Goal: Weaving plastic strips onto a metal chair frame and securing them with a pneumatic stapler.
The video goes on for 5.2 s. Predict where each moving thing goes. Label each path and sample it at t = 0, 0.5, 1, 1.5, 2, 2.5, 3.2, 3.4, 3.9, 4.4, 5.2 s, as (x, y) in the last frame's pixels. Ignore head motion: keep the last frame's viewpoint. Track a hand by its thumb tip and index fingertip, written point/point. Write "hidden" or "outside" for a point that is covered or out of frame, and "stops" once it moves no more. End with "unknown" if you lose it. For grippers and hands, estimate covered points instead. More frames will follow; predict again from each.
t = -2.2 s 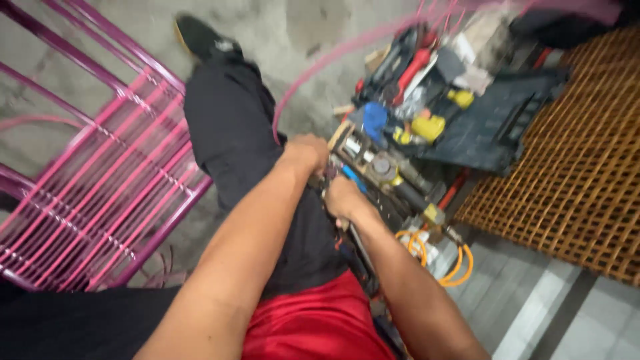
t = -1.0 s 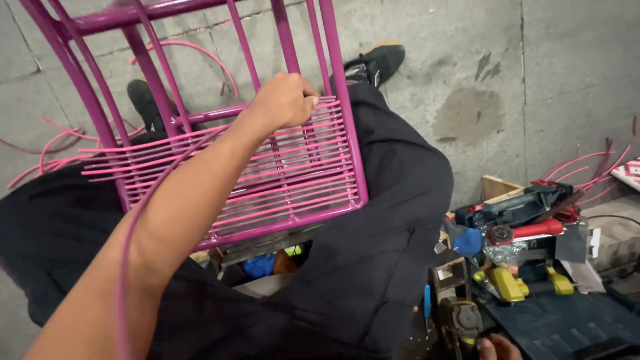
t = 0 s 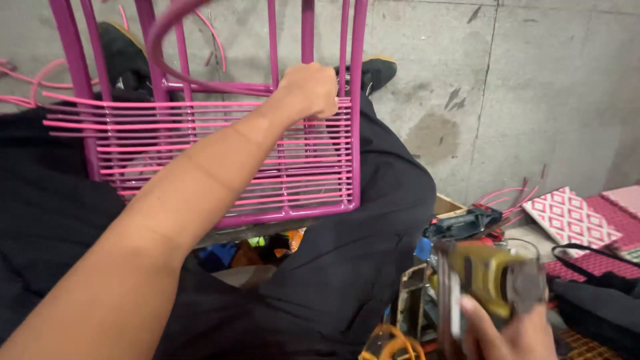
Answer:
yellow pneumatic stapler: (490, 290) (365, 109) (361, 103) (359, 101) (359, 107) (373, 139) (279, 117) (278, 115) (277, 113) (260, 124) (209, 115)
long purple plastic strip: (155, 50) (193, 65) (199, 74) (198, 79) (199, 66) (109, 78) (157, 89) (155, 92) (179, 92) (100, 80) (80, 65)
left hand: (323, 104)/(321, 98) (312, 108)/(317, 100) (312, 104)/(316, 96) (315, 102)/(316, 94) (318, 106)/(319, 95) (267, 96)/(264, 91) (248, 108)/(250, 100) (249, 109)/(251, 100) (251, 108)/(252, 99) (237, 109)/(240, 102) (171, 90)/(176, 82)
right hand: (463, 332)/(484, 299) (360, 115)/(391, 89) (355, 109)/(386, 85) (350, 110)/(394, 84) (354, 112)/(415, 92) (371, 137)/(402, 112) (282, 121)/(306, 89) (282, 119)/(305, 88) (280, 116)/(304, 88) (271, 107)/(285, 77) (224, 118)/(243, 85)

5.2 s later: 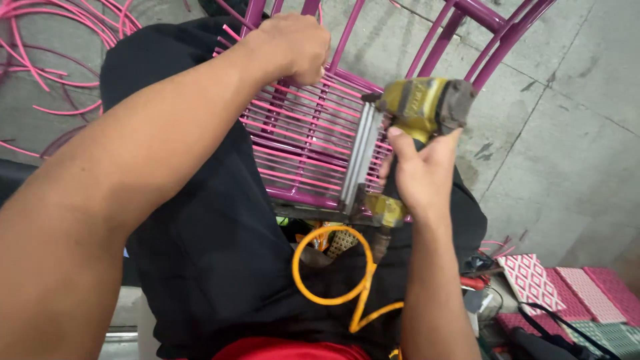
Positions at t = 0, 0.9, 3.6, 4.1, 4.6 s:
yellow pneumatic stapler: (410, 132) (359, 92) (316, 74) (323, 71) (306, 62)
long purple plastic strip: (235, 12) (253, 23) hidden hidden (239, 55)
right hand: (394, 131)/(424, 111) (344, 88)/(374, 66) (296, 70)/(337, 37) (303, 66)/(379, 64) (298, 65)/(360, 43)

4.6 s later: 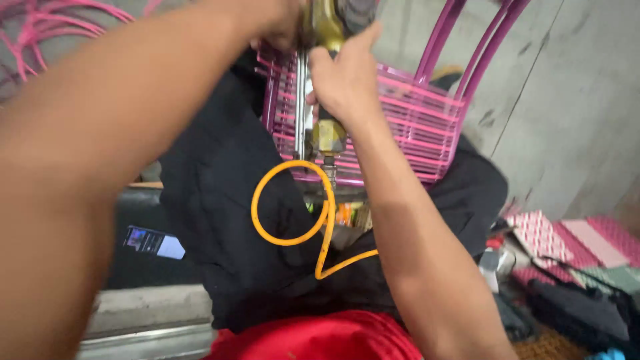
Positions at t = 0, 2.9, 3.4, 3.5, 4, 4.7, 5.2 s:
yellow pneumatic stapler: (326, 50) hidden hidden hidden (448, 325) stops
long purple plastic strip: (255, 48) hidden hidden hidden outside stops
long purple plastic strip: hidden (171, 132) (129, 110) (101, 112) outside (513, 213) (483, 328)
short purple plastic strip: hidden hidden hidden hidden (235, 239) (476, 306) (496, 327)
left hand: (279, 32)/(277, 24) (155, 128)/(157, 125) (110, 106)/(108, 103) (67, 98)/(65, 90) (209, 181)/(175, 179) (489, 282)/(477, 281) (460, 327)/(474, 307)

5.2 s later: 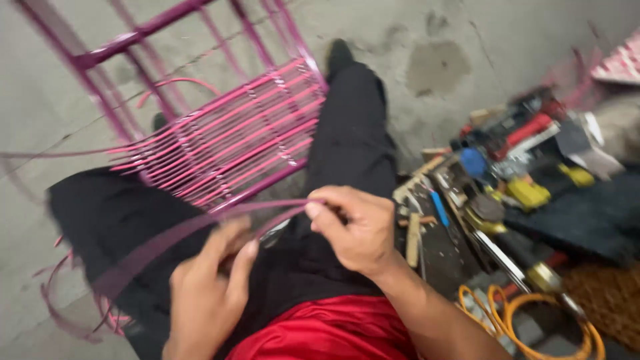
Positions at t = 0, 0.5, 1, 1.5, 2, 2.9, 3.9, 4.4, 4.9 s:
long purple plastic strip: (175, 235) (265, 277) (357, 124) (365, 110) (371, 116) (374, 118) (374, 118) (356, 125) (165, 275)
short purple plastic strip: (280, 218) (398, 221) hidden hidden hidden hidden hidden hidden (337, 160)
wooden-handled knife: hidden (416, 227) (405, 244) (410, 222) (409, 221) (406, 224) (402, 225) (399, 221) hidden
left hand: (250, 241)/(240, 218) (389, 214)/(387, 214) (393, 201)/(389, 189) (388, 192)/(391, 189) (388, 193)/(393, 189) (384, 197)/(391, 191) (384, 196)/(390, 189) (402, 177)/(402, 173) (315, 148)/(319, 158)
right hand: (316, 203)/(316, 195) (403, 230)/(407, 226) (417, 256)/(420, 243) (411, 222)/(419, 219) (411, 217)/(417, 217) (408, 214)/(416, 215) (411, 215)/(418, 209) (404, 215)/(412, 209) (350, 161)/(343, 147)

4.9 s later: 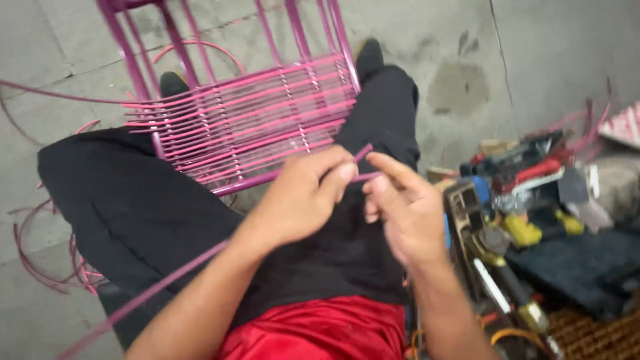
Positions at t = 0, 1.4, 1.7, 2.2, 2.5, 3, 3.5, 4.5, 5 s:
yellow pneumatic stapler: (505, 272) (505, 272) (505, 272) (505, 272) (499, 280) (539, 218) (303, 51) (299, 62) (301, 63)
long purple plastic strip: (175, 275) (135, 282) (172, 239) (201, 127) (165, 153) (200, 90) (242, 94) hidden hidden
short purple plastic strip: (365, 177) (319, 155) hidden hidden hidden hidden hidden hidden hidden
left hand: (348, 165)/(349, 174) (311, 163)/(317, 171) (327, 147)/(332, 152) (316, 56)/(317, 55) (315, 66)/(315, 65) (310, 82)/(309, 77) (307, 88)/(308, 77) (319, 92)/(322, 86) unknown
right hand: (377, 179)/(371, 162) (326, 148)/(325, 141) (336, 133)/(334, 131) (501, 230)/(503, 226) (486, 296)/(502, 267) (535, 237)/(557, 203) (326, 67)/(338, 35) (321, 70)/(335, 30) (320, 71)/(341, 25)

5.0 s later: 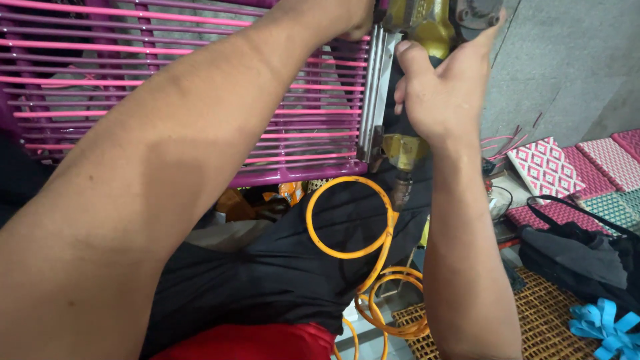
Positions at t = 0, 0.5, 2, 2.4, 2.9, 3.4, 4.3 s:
yellow pneumatic stapler: (420, 55) (431, 51) (311, 28) (340, 30) (335, 29) (318, 20) (313, 10)
right hand: (406, 46)/outside (411, 47)/outside (321, 29)/outside (346, 29)/outside (340, 31)/outside (327, 21)/outside (316, 25)/outside

